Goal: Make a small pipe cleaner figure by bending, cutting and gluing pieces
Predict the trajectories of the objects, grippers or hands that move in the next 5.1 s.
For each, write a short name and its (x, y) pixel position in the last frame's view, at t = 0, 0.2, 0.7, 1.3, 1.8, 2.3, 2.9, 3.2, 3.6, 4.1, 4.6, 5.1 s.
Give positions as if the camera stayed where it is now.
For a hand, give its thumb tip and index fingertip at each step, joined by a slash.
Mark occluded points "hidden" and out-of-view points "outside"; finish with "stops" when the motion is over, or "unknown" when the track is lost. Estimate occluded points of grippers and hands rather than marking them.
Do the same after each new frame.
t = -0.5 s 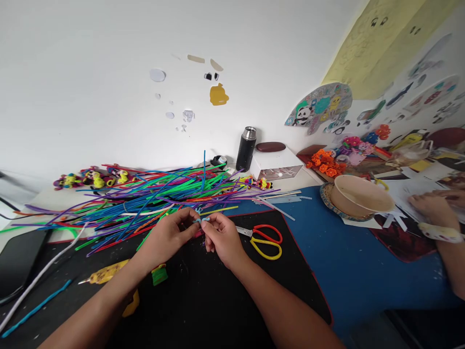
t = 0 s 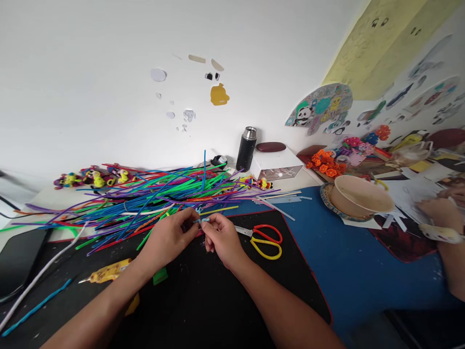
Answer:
left hand: (199, 224)/(198, 226) (199, 224)/(197, 226) (196, 223)/(195, 223) (202, 224)/(203, 226) (203, 221)/(200, 227) (206, 224)/(202, 228) (203, 225)/(204, 232) (200, 224)/(200, 230) (200, 223)/(200, 229) (198, 219)/(195, 225) (192, 213)/(186, 221) (199, 224)/(197, 228)

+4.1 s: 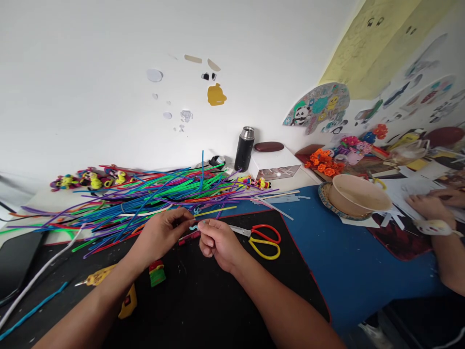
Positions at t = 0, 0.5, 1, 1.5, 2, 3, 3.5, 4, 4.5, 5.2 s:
small light blue pipe cleaner piece: (194, 227) (195, 225) (196, 226) (200, 226) (201, 220) (201, 220) (200, 219) (201, 219) (198, 221) (193, 217)
left hand: (196, 220)/(192, 226) (190, 214)/(184, 221) (196, 224)/(195, 229) (201, 226)/(197, 232) (198, 224)/(195, 230) (198, 220)/(198, 216) (203, 220)/(199, 226) (201, 226)/(201, 216) (195, 224)/(197, 219) (191, 220)/(193, 216)
right hand: (197, 222)/(203, 231) (199, 220)/(204, 229) (200, 219)/(204, 226) (202, 218)/(206, 225) (207, 212)/(206, 222) (206, 214)/(208, 223) (204, 216)/(206, 222) (204, 214)/(208, 223) (201, 216)/(204, 225) (196, 214)/(199, 221)

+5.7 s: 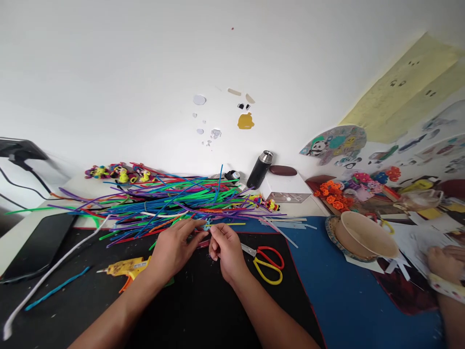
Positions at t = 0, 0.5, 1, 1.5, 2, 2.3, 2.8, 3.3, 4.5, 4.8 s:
small light blue pipe cleaner piece: (207, 227) (203, 221) (200, 227) (202, 228) (201, 228) (199, 228) (179, 242) (152, 246) (168, 266) (173, 257)
left hand: (204, 230)/(204, 224) (195, 224)/(196, 219) (198, 223)/(199, 222) (201, 225)/(198, 233) (200, 224)/(196, 233) (197, 224)/(193, 235) (174, 237)/(174, 246) (142, 242)/(153, 238) (161, 283)/(168, 257) (168, 282)/(170, 254)
right hand: (211, 225)/(212, 233) (211, 219)/(211, 226) (207, 224)/(208, 231) (206, 226)/(206, 233) (207, 226)/(205, 233) (207, 225)/(205, 232) (186, 237)/(187, 240) (158, 244)/(162, 248) (173, 265)/(174, 270) (180, 254)/(180, 259)

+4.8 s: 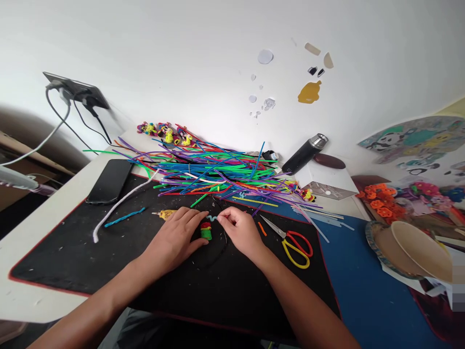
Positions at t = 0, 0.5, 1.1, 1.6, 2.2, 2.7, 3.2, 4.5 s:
small light blue pipe cleaner piece: (213, 218) (227, 212) (227, 213) (225, 214) (216, 219) (214, 219) stops
left hand: (206, 237)/(209, 214) (207, 236)/(211, 223) (210, 230)/(215, 220) (203, 233)/(212, 216) (206, 231)/(213, 212) (211, 216)/(214, 213) stops
right hand: (219, 217)/(218, 221) (233, 212)/(233, 218) (234, 213)/(234, 219) (230, 214)/(230, 220) (222, 217)/(223, 222) (219, 218)/(218, 221) (217, 218)/(216, 220) (214, 219)/(213, 221)

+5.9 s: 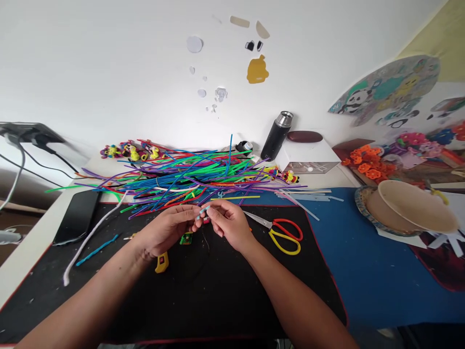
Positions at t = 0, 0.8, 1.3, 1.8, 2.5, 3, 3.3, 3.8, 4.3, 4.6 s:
small light blue pipe cleaner piece: (203, 213) (208, 214) (205, 212) (204, 214) (201, 220) (203, 218) (203, 217) (201, 225) (202, 223) (204, 217)
left hand: (204, 211)/(202, 220) (212, 218)/(206, 222) (208, 214)/(204, 219) (206, 217)/(201, 223) (203, 223)/(202, 223) (204, 224)/(202, 226) (204, 222)/(202, 226) (205, 229)/(200, 235) (206, 227)/(202, 237) (207, 219)/(202, 230)
right hand: (207, 209)/(203, 210) (209, 213)/(209, 216) (207, 215)/(206, 215) (204, 220)/(205, 224) (201, 224)/(202, 230) (199, 223)/(204, 231) (200, 222)/(204, 231) (204, 219)/(204, 221) (204, 218)/(206, 223) (207, 213)/(208, 220)

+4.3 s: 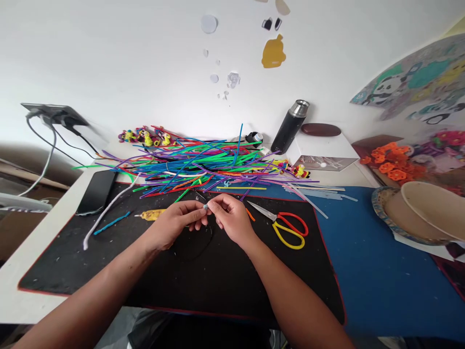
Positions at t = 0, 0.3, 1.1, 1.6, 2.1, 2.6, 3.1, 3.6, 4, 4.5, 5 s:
small light blue pipe cleaner piece: (206, 207) (208, 201) (210, 197) (213, 197) (214, 198) (214, 198) (214, 197) (213, 199) (212, 201) stops
left hand: (209, 210)/(206, 220) (211, 203)/(206, 214) (206, 196)/(205, 197) (211, 199)/(209, 199) (211, 200)/(209, 202) (212, 201)/(210, 205) (212, 201)/(211, 202) (203, 207)/(214, 202) (204, 206)/(213, 205) stops

